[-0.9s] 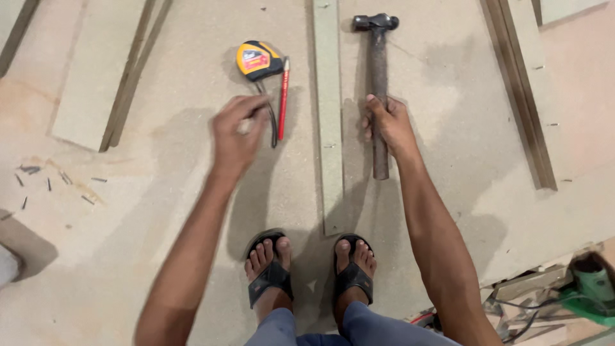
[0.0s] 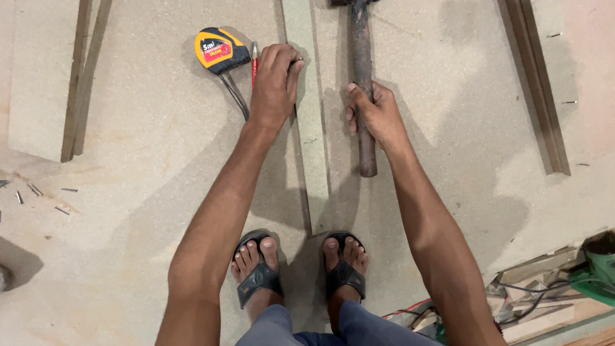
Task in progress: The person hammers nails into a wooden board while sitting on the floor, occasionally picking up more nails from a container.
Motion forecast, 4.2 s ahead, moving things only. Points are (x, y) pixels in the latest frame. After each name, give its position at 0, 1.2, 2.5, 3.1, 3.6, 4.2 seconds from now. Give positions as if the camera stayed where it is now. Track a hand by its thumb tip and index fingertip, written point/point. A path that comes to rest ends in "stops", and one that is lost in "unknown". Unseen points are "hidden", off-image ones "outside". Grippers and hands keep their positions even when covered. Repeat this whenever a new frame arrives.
ball-peen hammer: (362, 72) (358, 96) (369, 88) (373, 117) stops
long pale green wooden strip with nails: (307, 96) (307, 96) (307, 96) (310, 17) (435, 18) outside
small metal nail: (300, 59) (294, 57) (294, 57) (313, 49) (434, 35) (614, 107)
left hand: (303, 62)/(297, 55) (318, 80)/(269, 18) (303, 74)/(277, 28) (281, 98)/(267, 65) (292, 85)/(292, 54) (300, 182)/(298, 156)
right hand: (350, 84)/(351, 98) (355, 141)/(369, 129) (370, 130)/(387, 111) (310, 153)/(337, 123) (450, 132)/(481, 106) (584, 188)/outside

